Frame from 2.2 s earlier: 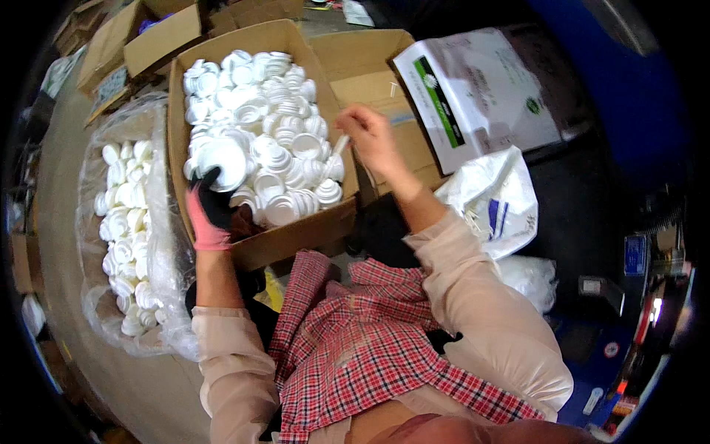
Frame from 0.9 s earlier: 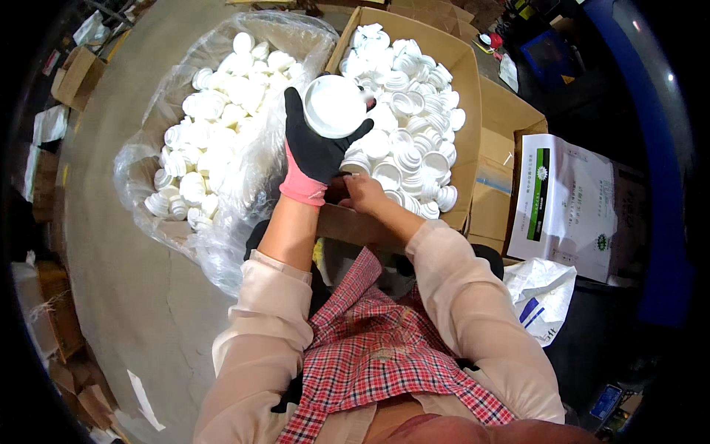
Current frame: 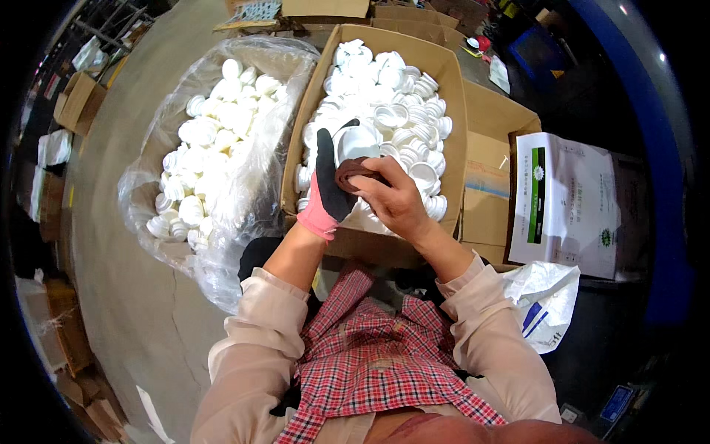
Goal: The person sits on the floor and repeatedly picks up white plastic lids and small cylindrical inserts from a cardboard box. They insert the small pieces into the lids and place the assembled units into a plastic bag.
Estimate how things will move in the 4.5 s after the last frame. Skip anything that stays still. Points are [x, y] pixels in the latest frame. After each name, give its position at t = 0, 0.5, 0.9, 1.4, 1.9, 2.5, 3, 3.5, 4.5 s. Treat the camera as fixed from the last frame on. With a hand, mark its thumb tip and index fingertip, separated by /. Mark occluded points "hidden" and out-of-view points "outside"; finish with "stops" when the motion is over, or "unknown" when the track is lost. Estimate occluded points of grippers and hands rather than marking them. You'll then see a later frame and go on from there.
white flat plastic lid: [357, 148] [368, 161] [296, 129] [340, 141] [356, 147] [362, 154] [362, 151] [361, 152] [369, 150]
white stepped plastic cap: hidden hidden hidden [411, 137] [395, 146] [381, 157] [381, 154] [379, 155] [373, 145]
brown cloth: [357, 174] [389, 175] [332, 205] stops
left hand: [339, 150]/[358, 134] [358, 154]/[368, 133] [252, 130]/[291, 108] [369, 165]/[347, 125] [361, 165]/[358, 128] [372, 163]/[367, 126] [367, 167]/[365, 132] [367, 165]/[365, 127] [351, 148]/[373, 141]
right hand: [363, 191]/[356, 181] [389, 153]/[389, 144] [352, 185]/[353, 167] [423, 145]/[428, 143] [385, 179]/[400, 122] [372, 189]/[387, 138] [370, 185]/[389, 137] [367, 188]/[388, 139] [421, 150]/[403, 120]

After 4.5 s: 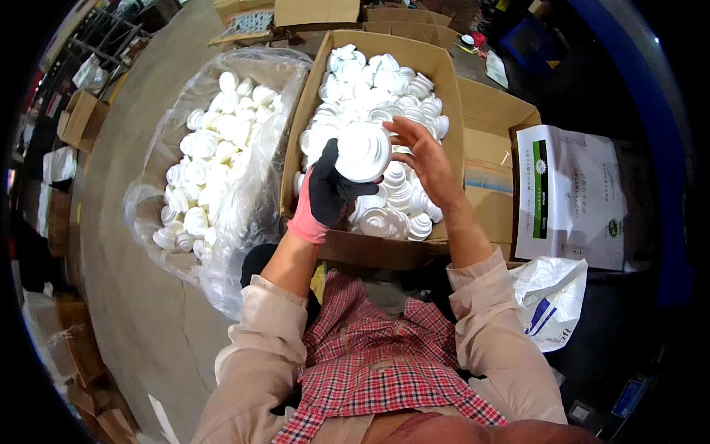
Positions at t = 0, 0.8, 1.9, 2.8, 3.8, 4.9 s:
white flat plastic lid: [359, 154] [353, 173] hidden hidden hidden hidden
white stepped plastic cap: [364, 149] [359, 171] hidden hidden hidden hidden
white flat plastic lid: hidden hidden hidden [334, 154] [354, 168] [345, 165]
white stepped plastic cap: hidden hidden [366, 176] [336, 197] [372, 166] [361, 165]
left hand: [341, 153]/[364, 144] [356, 192]/[356, 160] [284, 149]/[277, 133] [329, 172]/[325, 143] [361, 168]/[363, 134] [364, 177]/[359, 136]
right hand: [411, 150]/[393, 122] [357, 211]/[368, 147] [366, 169]/[365, 164] [340, 180]/[343, 172] [375, 193]/[378, 147] [354, 201]/[369, 140]

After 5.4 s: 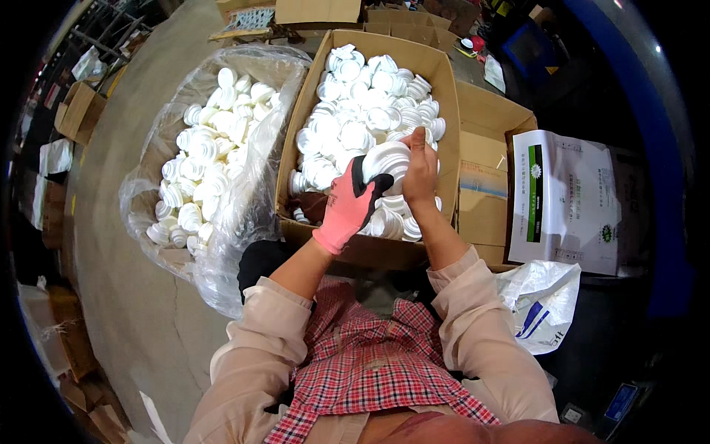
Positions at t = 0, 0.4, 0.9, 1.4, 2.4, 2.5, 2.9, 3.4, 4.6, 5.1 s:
white flat plastic lid: [384, 168] [359, 163] [352, 168] [356, 186] [366, 187] [365, 190] [368, 191] [363, 194] [363, 172] [352, 179]
white stepped plastic cap: [392, 166] [366, 163] [364, 170] [364, 185] [375, 188] [374, 191] [375, 191] [370, 194] [368, 172] [357, 179]
left hand: [372, 182]/[360, 159] [340, 153]/[357, 154] [357, 173]/[358, 141] [361, 201]/[362, 160] [374, 209]/[374, 164] [373, 207]/[374, 168] [378, 198]/[373, 165] [376, 198]/[372, 166] [344, 161]/[348, 140] [348, 182]/[346, 153]
right hand: [420, 128]/[398, 150] [365, 194]/[372, 135] [362, 201]/[375, 144] [351, 204]/[371, 162] [361, 207]/[379, 166] [361, 212]/[379, 171] [363, 199]/[377, 168] [360, 203]/[374, 173] [374, 211]/[378, 151] [352, 222]/[362, 158]

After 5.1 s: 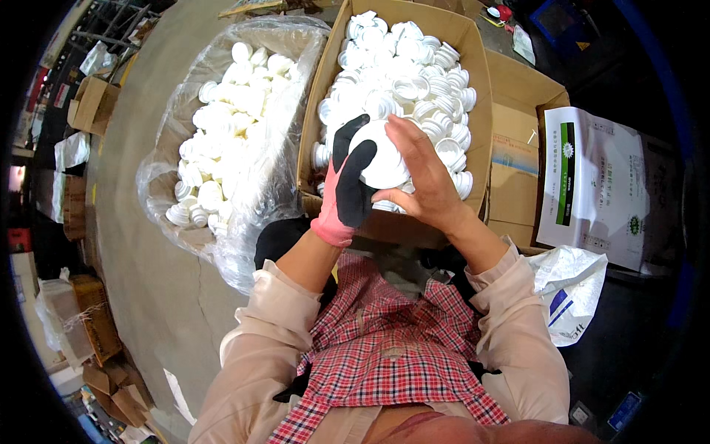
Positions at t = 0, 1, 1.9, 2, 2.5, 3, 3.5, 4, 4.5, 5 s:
white stepped plastic cap: [384, 154] [379, 141] hidden hidden hidden hidden hidden hidden hidden hidden
left hand: [375, 158]/[372, 126] [373, 155]/[359, 116] [259, 119]/[258, 110] [251, 129]/[246, 123] [230, 131]/[224, 121] [229, 170]/[215, 153] [229, 186]/[220, 170] [247, 229]/[245, 213] [314, 162]/[319, 131] [394, 162]/[402, 146]
right hand: [379, 201]/[389, 132] [388, 175]/[393, 113] [369, 223]/[357, 198] [368, 220]/[358, 202] [376, 220]/[365, 206] [384, 221]/[367, 203] [382, 220]/[366, 200] [376, 222]/[362, 205] [356, 211]/[352, 199] [506, 195]/[507, 199]

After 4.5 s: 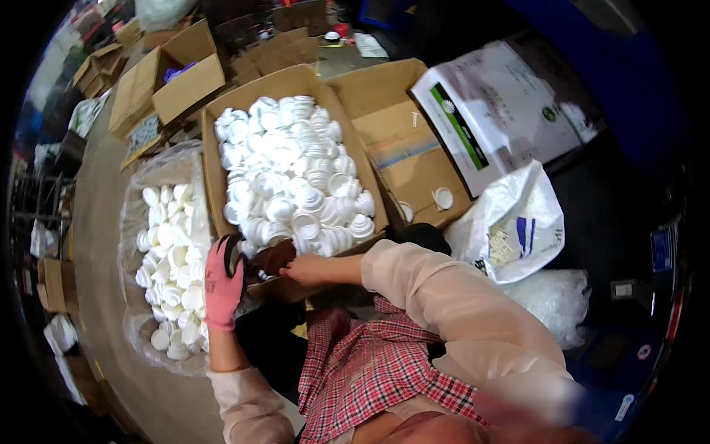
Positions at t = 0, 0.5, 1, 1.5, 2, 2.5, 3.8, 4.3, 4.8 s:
white flat plastic lid: [443, 198] [443, 198] [421, 199] [409, 176] [321, 220] [321, 220] [321, 220] [321, 220] hidden
white flat plastic lid: [405, 211] [405, 211] [405, 211] [405, 211] [408, 186] [405, 181] [255, 216] [231, 218] [218, 225]
left hand: [234, 262]/[224, 239] [290, 228]/[289, 212] [297, 248]/[293, 223] [314, 238]/[309, 222] [281, 234]/[275, 220] [295, 239]/[290, 224] [258, 220]/[241, 200] [194, 222]/[226, 192] [190, 232]/[213, 207]
right hand: [297, 278]/[289, 271] [423, 182]/[425, 184] [415, 215]/[417, 212] [420, 172]/[425, 169] [402, 182]/[404, 179] [404, 187]/[405, 186] [421, 180]/[421, 178] [340, 242]/[339, 236] [283, 247]/[281, 235]

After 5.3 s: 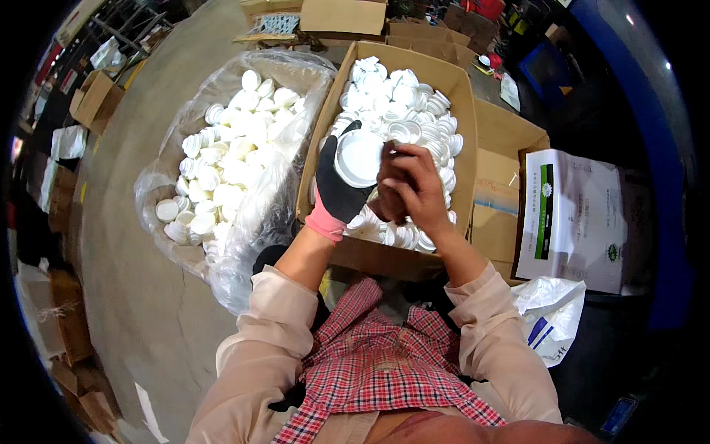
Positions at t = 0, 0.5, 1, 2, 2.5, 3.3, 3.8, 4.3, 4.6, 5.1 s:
brown cloth: [389, 186] [426, 190] [401, 237] [414, 206] [432, 185] [369, 222] stops
white flat plastic lid: [359, 158] [393, 192] [346, 163] [374, 177] [390, 188] [354, 158] [365, 154] [379, 163] stops
white stepped plastic cap: hidden hidden hidden hidden hidden hidden [419, 153] [397, 166] stops
left hand: [378, 167]/[365, 136] [397, 191]/[397, 165] [348, 165]/[334, 141] [350, 145]/[387, 155] [392, 173]/[402, 164] [318, 137]/[362, 132] [336, 150]/[366, 132] [389, 172]/[390, 143] [373, 160]/[387, 140] [398, 185]/[389, 140]
right hand: [390, 181]/[397, 166] [410, 167]/[412, 158] [385, 222]/[387, 217] [396, 203]/[399, 196] [405, 177]/[415, 169] [404, 193]/[410, 168] [429, 177]/[428, 127] [397, 197]/[406, 154] [398, 198]/[405, 156] [397, 199]/[400, 158]

